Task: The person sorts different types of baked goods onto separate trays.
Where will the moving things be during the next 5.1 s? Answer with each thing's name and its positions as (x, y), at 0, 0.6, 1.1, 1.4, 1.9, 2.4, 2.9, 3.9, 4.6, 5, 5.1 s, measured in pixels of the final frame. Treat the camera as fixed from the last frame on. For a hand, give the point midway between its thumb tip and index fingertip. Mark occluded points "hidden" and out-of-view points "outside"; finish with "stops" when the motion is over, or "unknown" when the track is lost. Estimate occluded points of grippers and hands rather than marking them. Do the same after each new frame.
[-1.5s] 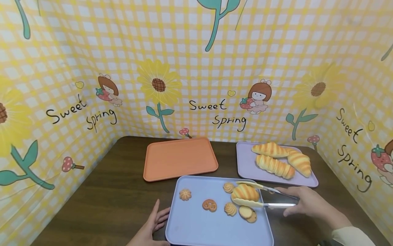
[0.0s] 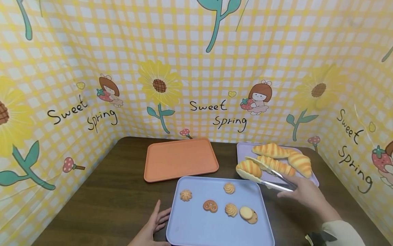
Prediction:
metal tongs with cream tips: (268, 176) (265, 165) (263, 163) (262, 165) (262, 166) (262, 168) (263, 171) (270, 177) (270, 211) (275, 218) (275, 218)
small striped croissant: (249, 169) (251, 155) (249, 154) (251, 156) (250, 157) stops
right hand: (271, 183) (265, 173) (262, 172) (262, 172) (262, 172) (263, 175) (265, 178) (270, 185) (276, 215) (282, 221) (282, 222)

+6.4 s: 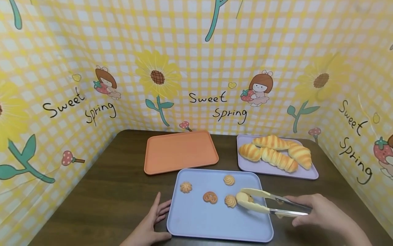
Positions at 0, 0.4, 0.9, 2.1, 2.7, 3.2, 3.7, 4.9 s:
metal tongs with cream tips: (273, 204) (266, 197) (249, 192) (241, 190) (241, 190) (239, 189) (238, 189) (235, 188)
pale round cookie: (242, 197) (236, 193) (222, 189) (218, 188) (217, 187) (216, 188) (216, 187) (214, 185)
chocolate chip cookie: (249, 200) (243, 195) (229, 191) (226, 189) (225, 189) (225, 188) stops
right hand: (279, 208) (271, 202) (256, 195) (248, 194) (247, 193) (245, 193) (243, 193) (240, 191)

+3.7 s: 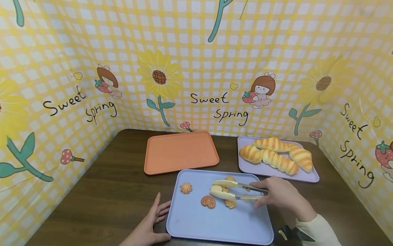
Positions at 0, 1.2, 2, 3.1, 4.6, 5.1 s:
metal tongs with cream tips: (238, 191) (236, 189) (237, 189) (229, 165) (224, 157) (225, 155)
pale round cookie: (216, 189) (214, 186) (210, 184) (207, 155) stops
right hand: (244, 195) (241, 193) (242, 193) (233, 170) (226, 162) (229, 157)

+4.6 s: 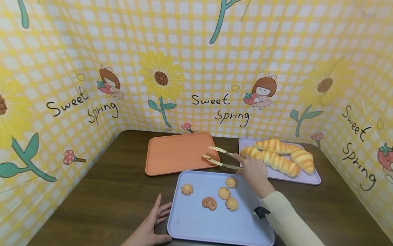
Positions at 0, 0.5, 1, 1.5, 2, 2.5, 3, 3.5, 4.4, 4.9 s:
metal tongs with cream tips: (225, 159) (226, 156) (230, 153) (236, 150) (238, 149) (238, 154) (241, 162) (254, 189) (263, 209) (263, 209)
right hand: (228, 163) (230, 158) (234, 153) (240, 152) (241, 153) (238, 158) (243, 168) (256, 191) (267, 212) (266, 212)

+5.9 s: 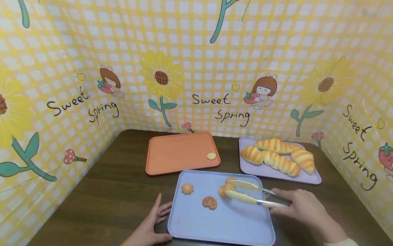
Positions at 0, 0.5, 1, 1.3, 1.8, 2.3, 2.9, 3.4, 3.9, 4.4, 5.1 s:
metal tongs with cream tips: (259, 195) (246, 183) (237, 170) (235, 164) (229, 157) (227, 154) (225, 153) (224, 153) (225, 153) (230, 160) (239, 184)
swirl butter cookie: (229, 189) (219, 176) (214, 162) (213, 155) (212, 148) (211, 146) (210, 146) (209, 146) (209, 146) (208, 150) (208, 150)
right hand: (263, 199) (251, 186) (242, 175) (239, 169) (231, 163) (227, 160) (225, 159) (225, 158) (225, 159) (232, 165) (243, 187)

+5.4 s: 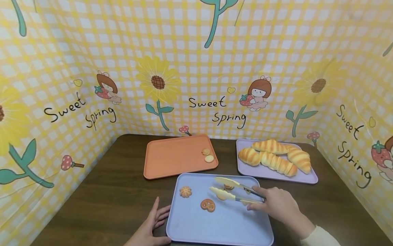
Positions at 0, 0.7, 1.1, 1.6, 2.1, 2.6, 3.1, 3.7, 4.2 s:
metal tongs with cream tips: (238, 192) (247, 200) (252, 205) (252, 205) (251, 203) (251, 199) (249, 190) (236, 176) (227, 167)
chocolate chip cookie: (222, 195) (226, 194) (226, 196) (226, 196) (226, 195) (226, 189) (224, 180) (211, 167) (205, 161)
right hand: (242, 197) (251, 205) (257, 209) (258, 209) (257, 208) (257, 205) (254, 194) (239, 181) (230, 172)

